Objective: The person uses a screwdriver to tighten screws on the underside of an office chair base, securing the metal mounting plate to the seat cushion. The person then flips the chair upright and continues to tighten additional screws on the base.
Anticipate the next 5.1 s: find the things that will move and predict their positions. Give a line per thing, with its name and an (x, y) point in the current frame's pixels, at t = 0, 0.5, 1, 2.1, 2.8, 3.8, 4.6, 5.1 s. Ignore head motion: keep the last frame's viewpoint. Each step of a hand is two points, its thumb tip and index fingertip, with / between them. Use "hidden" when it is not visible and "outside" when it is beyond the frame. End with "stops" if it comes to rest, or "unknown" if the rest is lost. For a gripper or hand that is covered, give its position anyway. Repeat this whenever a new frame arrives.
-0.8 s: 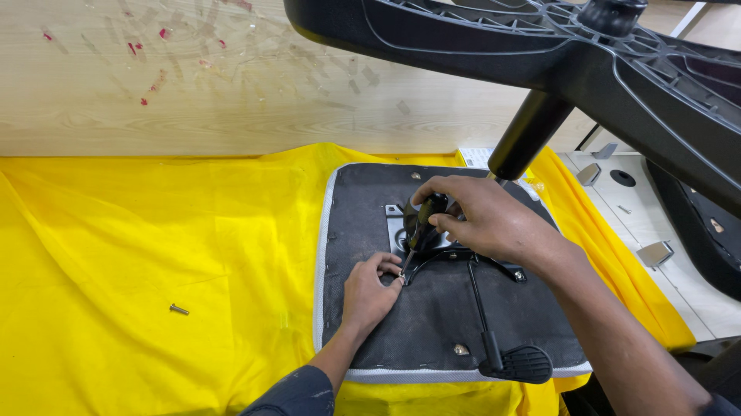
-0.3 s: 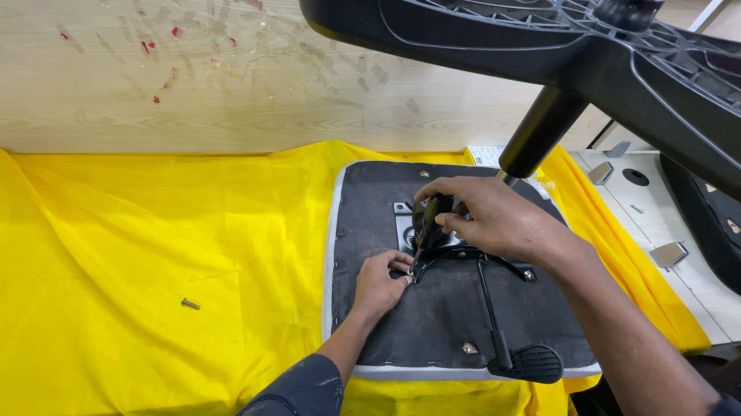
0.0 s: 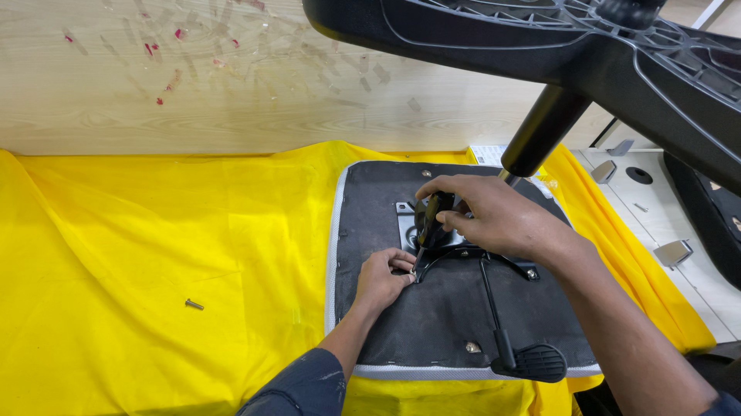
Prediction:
right hand: (432, 221)/(417, 193) (439, 224)/(413, 195) (430, 230)/(435, 201) (425, 214)/(451, 197) (427, 224)/(433, 199) (432, 225)/(427, 195) (423, 218)/(439, 188) (427, 222)/(425, 187)

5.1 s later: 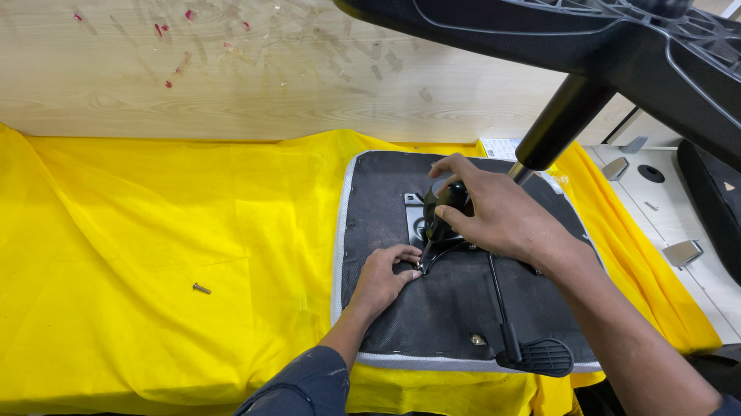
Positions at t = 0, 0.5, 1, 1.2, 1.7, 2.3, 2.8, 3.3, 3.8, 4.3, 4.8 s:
right hand: (440, 213)/(438, 178) (439, 213)/(456, 188) (446, 212)/(453, 192) (447, 210)/(428, 188) (439, 202)/(453, 195) (432, 222)/(434, 181) (438, 216)/(430, 188) (447, 207)/(428, 181) (447, 204)/(453, 182) stops

